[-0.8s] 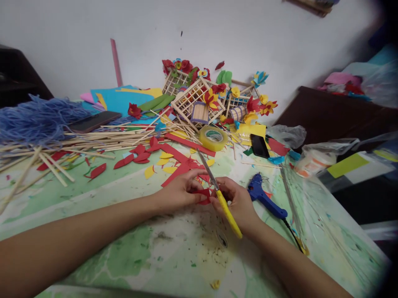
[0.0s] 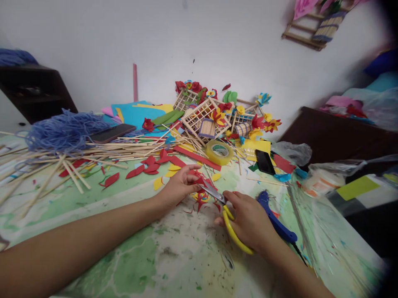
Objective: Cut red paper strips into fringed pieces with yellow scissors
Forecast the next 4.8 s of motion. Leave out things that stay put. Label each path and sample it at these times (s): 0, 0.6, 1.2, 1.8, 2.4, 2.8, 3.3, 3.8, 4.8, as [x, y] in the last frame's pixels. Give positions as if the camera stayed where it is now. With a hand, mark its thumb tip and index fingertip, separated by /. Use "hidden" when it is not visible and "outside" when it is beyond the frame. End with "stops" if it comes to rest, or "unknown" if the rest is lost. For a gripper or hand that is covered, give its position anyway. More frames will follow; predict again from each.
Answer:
right hand: [220, 217]/[222, 199] [218, 216]/[221, 200] [220, 215]/[224, 208] [221, 213]/[226, 210] [220, 215]/[225, 211] [219, 216]/[224, 209] [220, 211]/[227, 203] [218, 216]/[222, 201] [219, 215]/[223, 207]

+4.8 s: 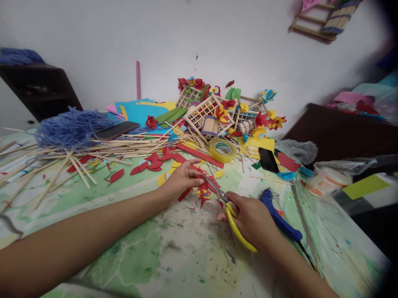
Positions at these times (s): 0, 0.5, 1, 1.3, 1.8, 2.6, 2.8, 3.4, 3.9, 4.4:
small red paper petal piece: [197, 174] [197, 172] [204, 184] [206, 184] [200, 175] stops
left hand: [206, 181]/[201, 161] [204, 179]/[200, 160] [211, 193]/[209, 168] [212, 193]/[210, 170] [207, 183]/[204, 163] [207, 184]/[204, 163] [207, 182]/[204, 162] [207, 185]/[205, 164] stops
right hand: [222, 211]/[226, 204] [224, 210]/[229, 206] [225, 206]/[229, 202] [225, 208]/[230, 206] [226, 210]/[228, 196] stops

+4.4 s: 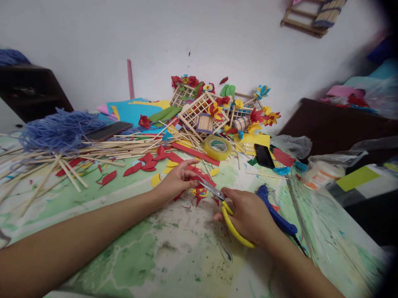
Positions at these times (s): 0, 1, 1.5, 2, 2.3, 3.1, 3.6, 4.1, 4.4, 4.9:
yellow and red handled scissors: [226, 203] [226, 203] [224, 203] [224, 204] [228, 198] [230, 190] [229, 190] [231, 189] [239, 194] [239, 194]
small red paper petal piece: [194, 175] [194, 174] [192, 172] [194, 176] [191, 172] [167, 150] [162, 154] stops
wide red paper strip: [180, 193] [180, 193] [180, 193] [180, 193] [180, 193] [180, 193] [190, 177] [184, 174] [182, 177] [193, 194]
left hand: [201, 183]/[199, 162] [200, 179]/[196, 159] [200, 178]/[196, 159] [201, 181]/[198, 160] [199, 176]/[196, 160] [168, 152]/[171, 151] [194, 186]/[185, 182] [188, 184]/[188, 183] [186, 181]/[187, 182] [201, 185]/[203, 173]
right hand: [219, 211]/[221, 196] [221, 209]/[226, 206] [218, 210]/[223, 201] [217, 210]/[221, 199] [221, 203]/[227, 195] [233, 196]/[234, 181] [233, 196]/[234, 185] [224, 192]/[225, 184] [198, 184]/[197, 179] [204, 181]/[211, 175]

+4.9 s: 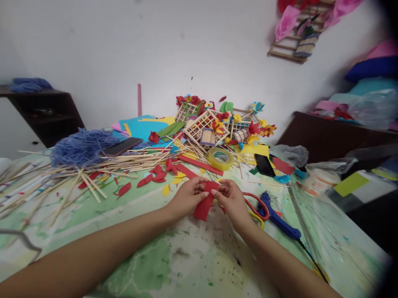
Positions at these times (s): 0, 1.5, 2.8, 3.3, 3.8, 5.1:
yellow and red handled scissors: [244, 204] [244, 204] [244, 204] [244, 204] [235, 199] [231, 197]
wide red paper strip: [206, 199] [210, 200] [208, 202] [208, 202] [198, 186] [202, 184]
left hand: [209, 194]/[210, 182] [212, 192]/[211, 195] [212, 193]/[209, 197] [213, 198]/[210, 199] [201, 180]/[204, 181] [204, 182]/[205, 182]
right hand: [212, 190]/[217, 184] [216, 190]/[216, 196] [214, 194]/[218, 205] [215, 192]/[220, 204] [243, 204]/[241, 194] [234, 207]/[232, 184]

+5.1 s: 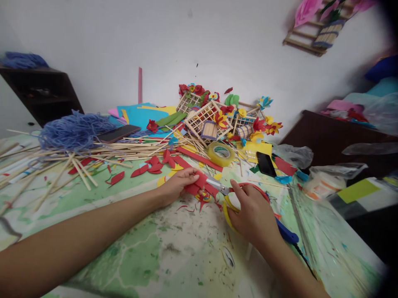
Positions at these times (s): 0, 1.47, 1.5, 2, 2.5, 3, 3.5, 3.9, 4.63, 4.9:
yellow and red handled scissors: [229, 195] [227, 196] [227, 196] [231, 190] [221, 182] [205, 201] [224, 188] [227, 186] [231, 190] [231, 190]
wide red paper strip: [199, 180] [199, 182] [199, 182] [200, 183] [198, 180] [206, 192] [207, 188] [200, 182] [209, 198] [207, 199]
left hand: [201, 177]/[203, 177] [203, 188]/[206, 184] [204, 189]/[206, 185] [206, 192]/[204, 189] [203, 181]/[199, 174] [211, 192]/[208, 195] [208, 190]/[203, 186] [206, 187]/[203, 184] [212, 196]/[207, 204] [212, 196]/[207, 207]
right hand: [231, 205]/[231, 182] [231, 204]/[225, 186] [231, 205]/[225, 186] [226, 199]/[229, 181] [211, 192]/[216, 176] [213, 203]/[206, 188] [213, 195]/[219, 178] [230, 193]/[230, 179] [209, 202]/[207, 203] [208, 200]/[210, 203]

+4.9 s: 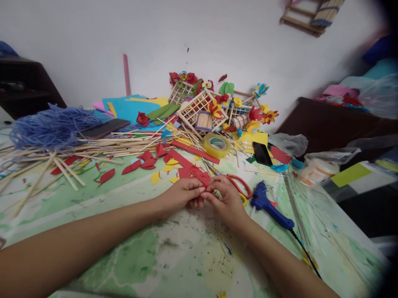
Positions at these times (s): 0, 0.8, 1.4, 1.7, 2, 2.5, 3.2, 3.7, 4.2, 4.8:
yellow and red handled scissors: [228, 180] [228, 180] [228, 180] [228, 180] [228, 180] [228, 180] [228, 180] [228, 180] [222, 180] [231, 172]
wide red paper strip: [203, 192] [205, 187] [207, 189] [207, 188] [208, 187] [207, 185] [207, 188] [204, 188] [191, 174] [189, 173]
left hand: [208, 189]/[203, 200] [210, 191]/[208, 196] [210, 190]/[203, 199] [207, 189]/[201, 202] [207, 186]/[208, 198] [207, 182]/[207, 191] [207, 188]/[205, 188] [204, 186]/[201, 188] [199, 176]/[196, 176] [197, 173]/[191, 170]
right hand: [204, 193]/[206, 196] [207, 188]/[208, 189] [207, 187]/[210, 194] [208, 186]/[211, 195] [211, 184]/[213, 192] [211, 185]/[210, 187] [209, 188]/[209, 191] [208, 190]/[213, 204] [232, 191]/[232, 180] [234, 184]/[237, 167]

